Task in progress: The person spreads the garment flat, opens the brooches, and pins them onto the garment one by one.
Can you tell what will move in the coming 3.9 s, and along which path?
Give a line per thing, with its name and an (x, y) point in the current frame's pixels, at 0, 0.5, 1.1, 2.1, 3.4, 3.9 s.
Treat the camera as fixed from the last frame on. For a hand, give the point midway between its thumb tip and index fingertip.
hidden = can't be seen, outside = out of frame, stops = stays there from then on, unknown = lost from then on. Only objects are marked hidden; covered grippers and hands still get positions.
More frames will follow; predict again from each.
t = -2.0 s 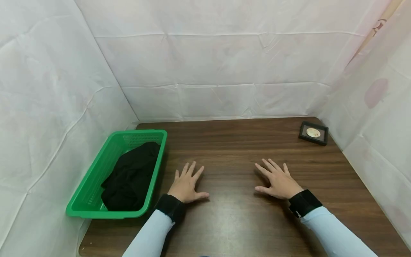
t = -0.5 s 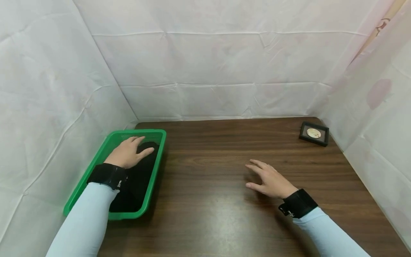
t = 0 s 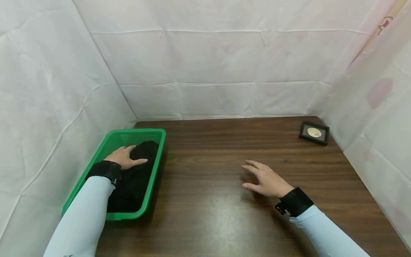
black button-up shirt: (132, 181) (132, 181) (141, 176) (139, 174) (128, 136) (139, 121)
left hand: (137, 153) (137, 159) (140, 166) (138, 161) (122, 129) (128, 108)
right hand: (243, 177) (241, 177) (240, 178) (238, 180) (208, 172) (204, 173)

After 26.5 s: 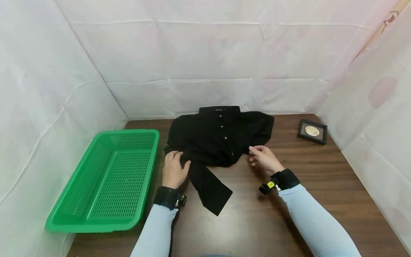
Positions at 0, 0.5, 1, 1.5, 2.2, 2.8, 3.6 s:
left hand: (184, 157) (189, 156) (184, 150) (189, 138) (189, 144) (208, 147) (230, 184)
right hand: (250, 148) (246, 151) (241, 156) (234, 161) (228, 154) (229, 145) (235, 152)

